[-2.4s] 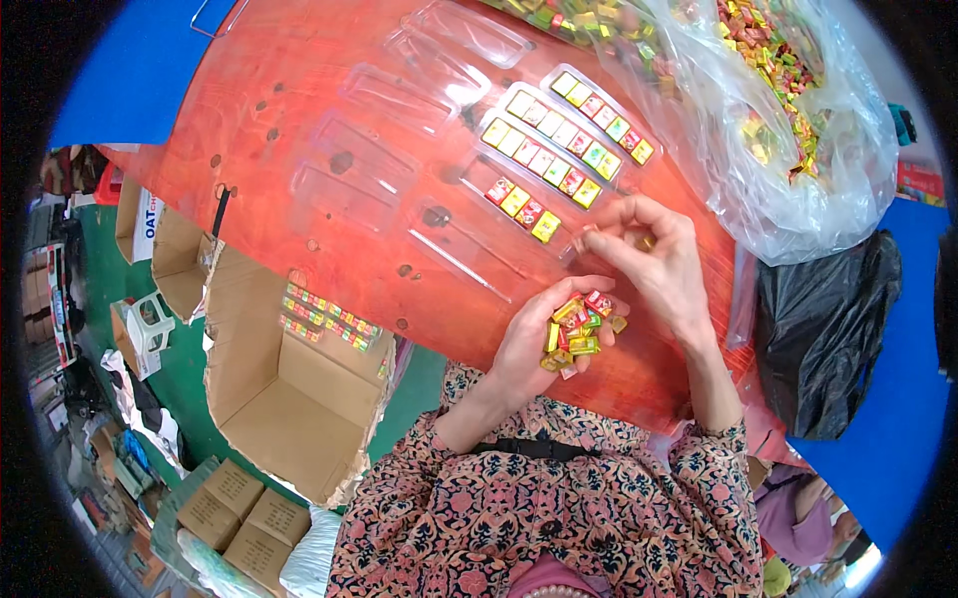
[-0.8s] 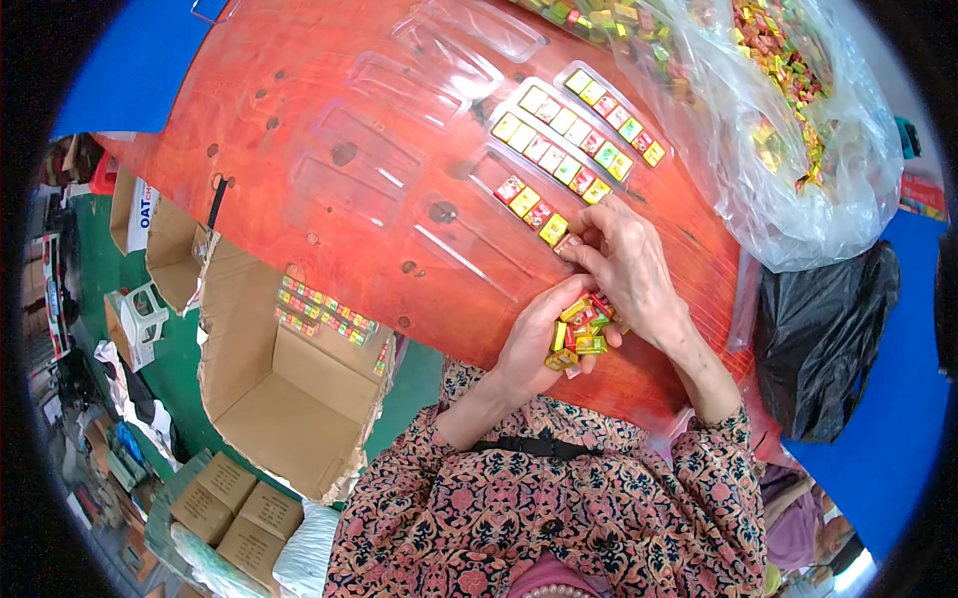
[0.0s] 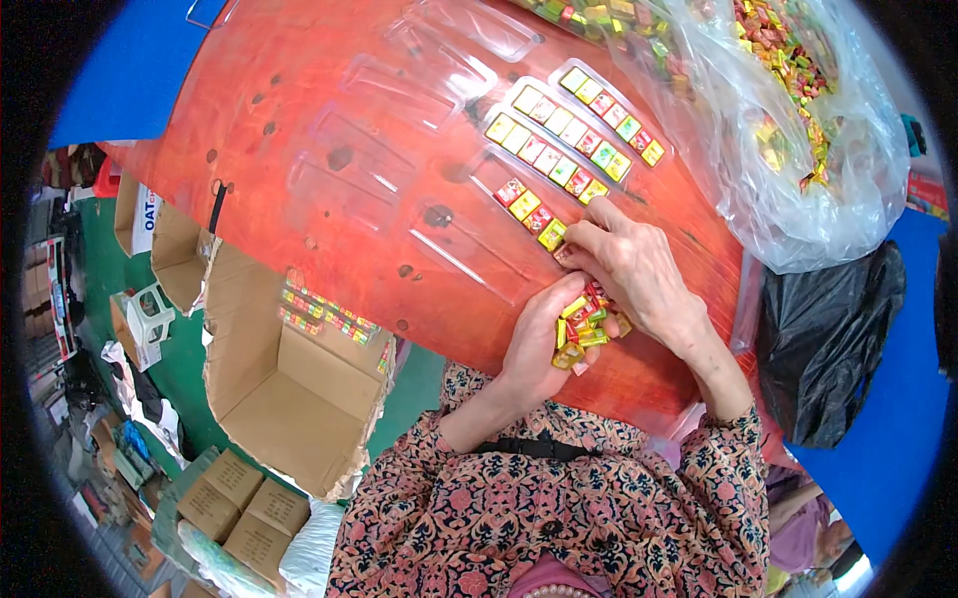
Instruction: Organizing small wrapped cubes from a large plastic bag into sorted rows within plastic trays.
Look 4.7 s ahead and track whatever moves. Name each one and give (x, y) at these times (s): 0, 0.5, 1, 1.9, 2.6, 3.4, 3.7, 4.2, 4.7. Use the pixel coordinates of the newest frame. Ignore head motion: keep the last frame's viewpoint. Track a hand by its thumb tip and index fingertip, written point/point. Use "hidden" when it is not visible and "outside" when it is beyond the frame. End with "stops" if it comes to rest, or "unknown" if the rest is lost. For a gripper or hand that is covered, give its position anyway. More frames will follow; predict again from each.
clear plastic tray with row of cubes: (528, 212) (529, 214) (524, 212) (524, 212) (512, 221) (513, 220) (510, 227) stops
green wrapped cube: hidden hidden hidden (569, 241) (548, 255) (552, 252) hidden hidden hidden
red wrapped cube: hidden hidden hidden (547, 253) (533, 261) (536, 265) (533, 281) (528, 277) (527, 276)
pale red wrapped cube: (566, 254) (567, 259) (637, 253) hidden hidden hidden hidden hidden hidden
left hand: (569, 277)/(604, 285) (572, 275)/(602, 287) (567, 273)/(610, 268) (566, 275)/(609, 287) (570, 280)/(599, 292) (570, 278)/(604, 288) (571, 283)/(605, 295) (569, 288)/(611, 297) (573, 294)/(615, 306)
right hand: (580, 264)/(581, 247) (587, 275)/(578, 257) (651, 266)/(649, 250) (585, 240)/(585, 240) (560, 265)/(549, 237) (563, 265)/(546, 229) (556, 276)/(537, 256) (546, 287)/(543, 263) (539, 290)/(541, 270)

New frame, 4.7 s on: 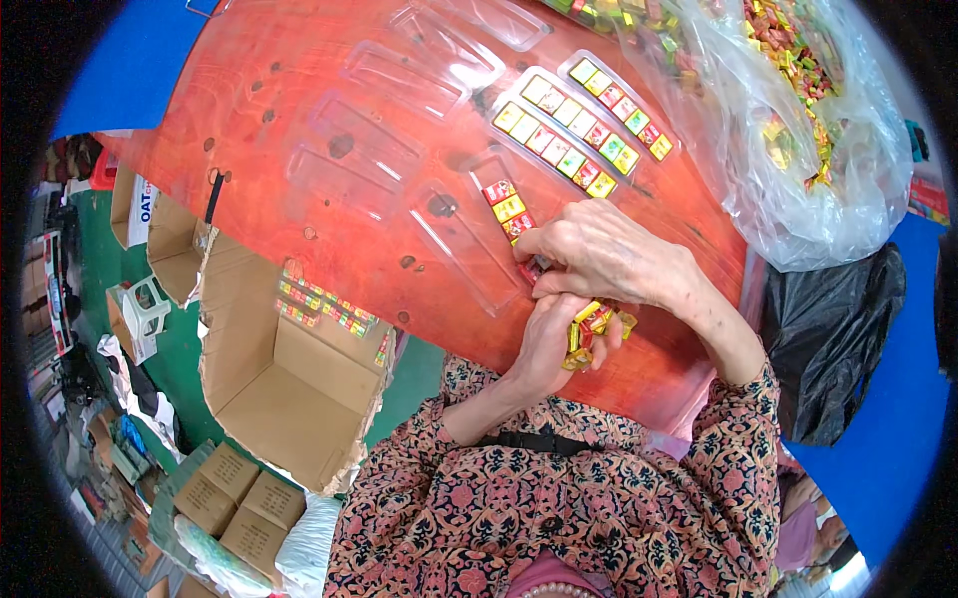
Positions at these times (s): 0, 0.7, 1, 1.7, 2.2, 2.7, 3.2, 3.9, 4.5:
handful of wrapped cubes: (587, 332) (585, 333) (553, 351) (535, 349) (550, 345) (562, 325) (550, 330) (565, 336) (568, 343)
clear plastic tray with row of cubes: (512, 218) (514, 218) (514, 218) (511, 207) (517, 191) stops
green wrapped cube: hidden (539, 260) (539, 260) (536, 245) (549, 219) stops
red wrapped cube: (531, 269) (630, 241) hidden hidden hidden hidden (625, 245) stops
left hand: (577, 288)/(619, 301) (585, 281)/(618, 291) (556, 300)/(593, 306) (528, 300)/(567, 294) (546, 294)/(589, 294) (556, 275)/(599, 278) (542, 280)/(579, 284) (566, 287)/(590, 292) (573, 295)/(597, 295)
right hand: (544, 283)/(545, 263) (628, 251)/(638, 229) (591, 263)/(595, 250) (564, 272)/(563, 259) (601, 222)/(577, 214) (645, 232)/(619, 200) (829, 154)/(818, 138) (796, 126)/(800, 122) (709, 111)/(700, 88)

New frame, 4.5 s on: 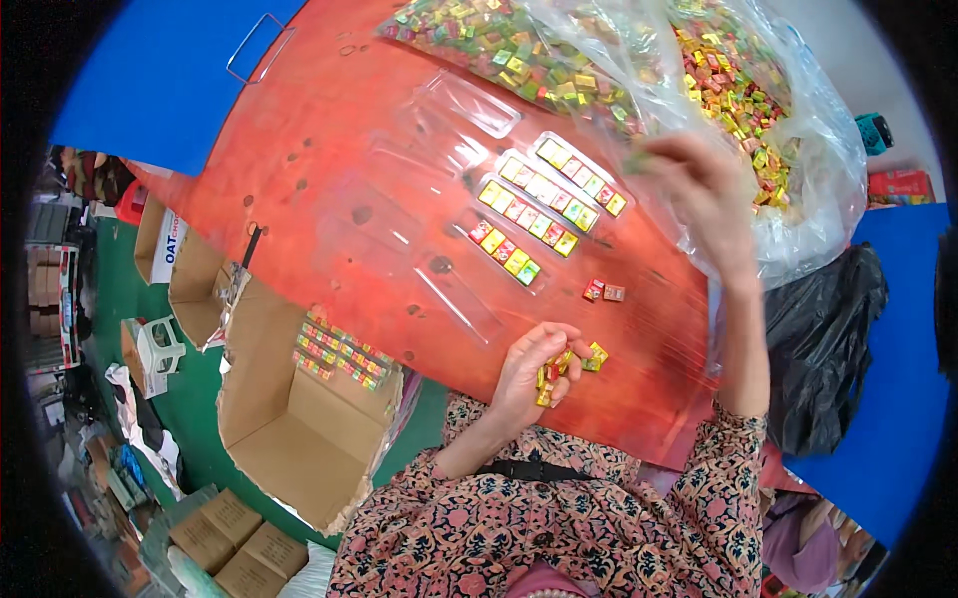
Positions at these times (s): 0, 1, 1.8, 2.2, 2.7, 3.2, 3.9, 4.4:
red wrapped cube: (594, 290) (594, 290) (594, 290) (594, 290) (594, 290) (608, 279) (573, 352) (576, 350)
pale red wrapped cube: (614, 293) (614, 293) (614, 293) (614, 293) (614, 293) (615, 293) (618, 293) (547, 275)
light green wrapped cube: (635, 161) (466, 219) stops
right hand: (647, 167)/(639, 149) (484, 211)/(487, 206) (541, 276)/(548, 262) (569, 257)/(576, 250) (617, 297)/(624, 271) (613, 296)/(621, 274) (625, 304)/(630, 282) (568, 280)/(567, 269)

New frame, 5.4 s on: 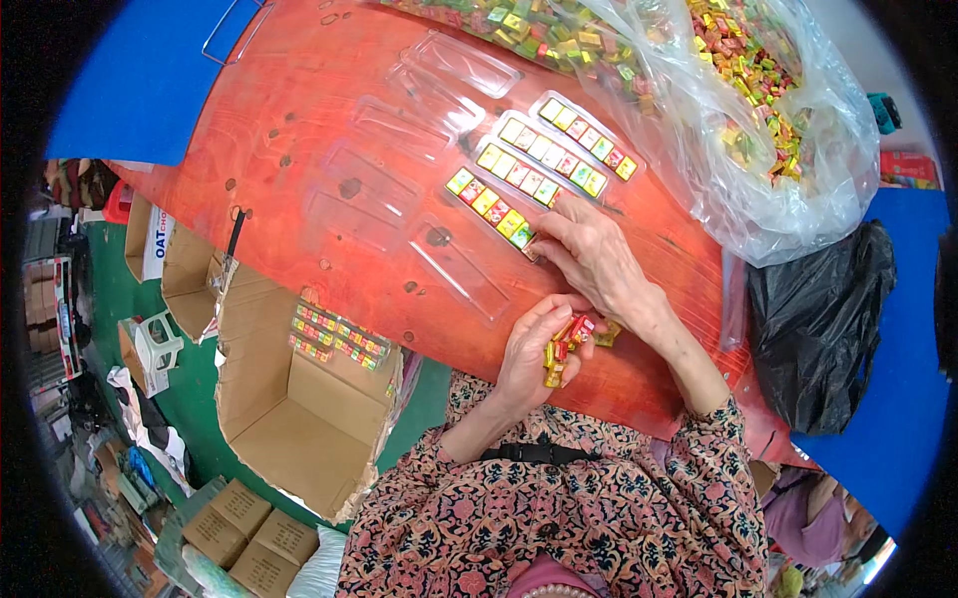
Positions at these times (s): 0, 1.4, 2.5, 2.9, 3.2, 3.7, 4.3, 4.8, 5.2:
handful of wrapped cubes: (564, 347) (564, 347) (565, 348) (567, 349) (565, 348) (559, 348) (437, 336) (416, 323) (422, 321)
red wrapped cube: (581, 327) (581, 327) (583, 328) (584, 328) (582, 328) (577, 329) (449, 309) (420, 296) (426, 293)
left hand: (560, 303)/(583, 304) (561, 305)/(579, 307) (562, 307)/(586, 305) (562, 306)/(586, 306) (562, 307)/(583, 307) (552, 306)/(576, 309) (415, 303)/(446, 282) (390, 291)/(414, 277) (396, 288)/(420, 275)
right hand: (542, 246)/(539, 228) (533, 237)/(533, 214) (546, 229)/(544, 219) (545, 235)/(539, 224) (543, 237)/(529, 218) (544, 230)/(532, 206) (508, 263)/(500, 249) (460, 280)/(467, 267) (474, 283)/(473, 265)

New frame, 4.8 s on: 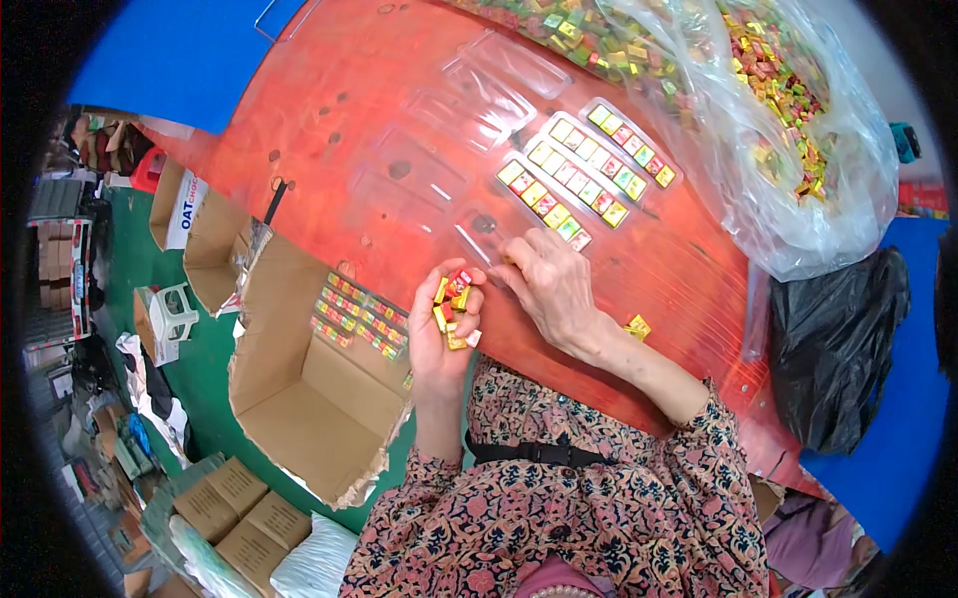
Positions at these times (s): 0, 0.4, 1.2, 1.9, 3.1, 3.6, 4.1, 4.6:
red wrapped cube: (460, 281) (466, 278) (468, 279) (475, 276) hidden (481, 269) (500, 255) (500, 255)
left hand: (431, 272)/(456, 261) (437, 269)/(462, 259) (437, 269)/(463, 258) (440, 269)/(468, 254) (435, 273)/(476, 261) stops
right hand: (502, 267)/(510, 255) (514, 273)/(517, 254) (527, 282)/(518, 270) (513, 282)/(508, 261) (475, 292)/(472, 266) (486, 285)/(479, 263) (540, 285)/(533, 271) (535, 295)/(529, 282)

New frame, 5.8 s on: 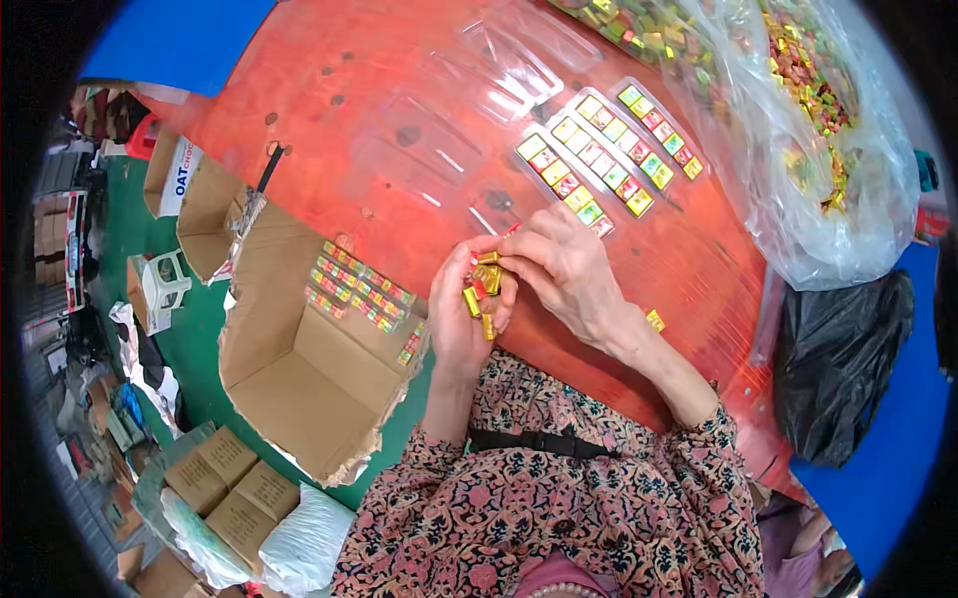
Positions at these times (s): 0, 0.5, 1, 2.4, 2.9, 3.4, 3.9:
yellow wrapped cube: (486, 259) (513, 205) (501, 221) stops
left hand: (460, 250)/(498, 242) (461, 250)/(499, 242) (460, 250)/(498, 242) (451, 253)/(494, 242) (446, 253)/(496, 243) (451, 252)/(495, 241) (440, 254)/(491, 238)
right hand: (511, 262)/(506, 240) (528, 209)/(531, 198) (521, 224)/(515, 206) (515, 244)/(509, 221) (510, 255)/(510, 241) (502, 260)/(499, 240) (504, 266)/(497, 242)

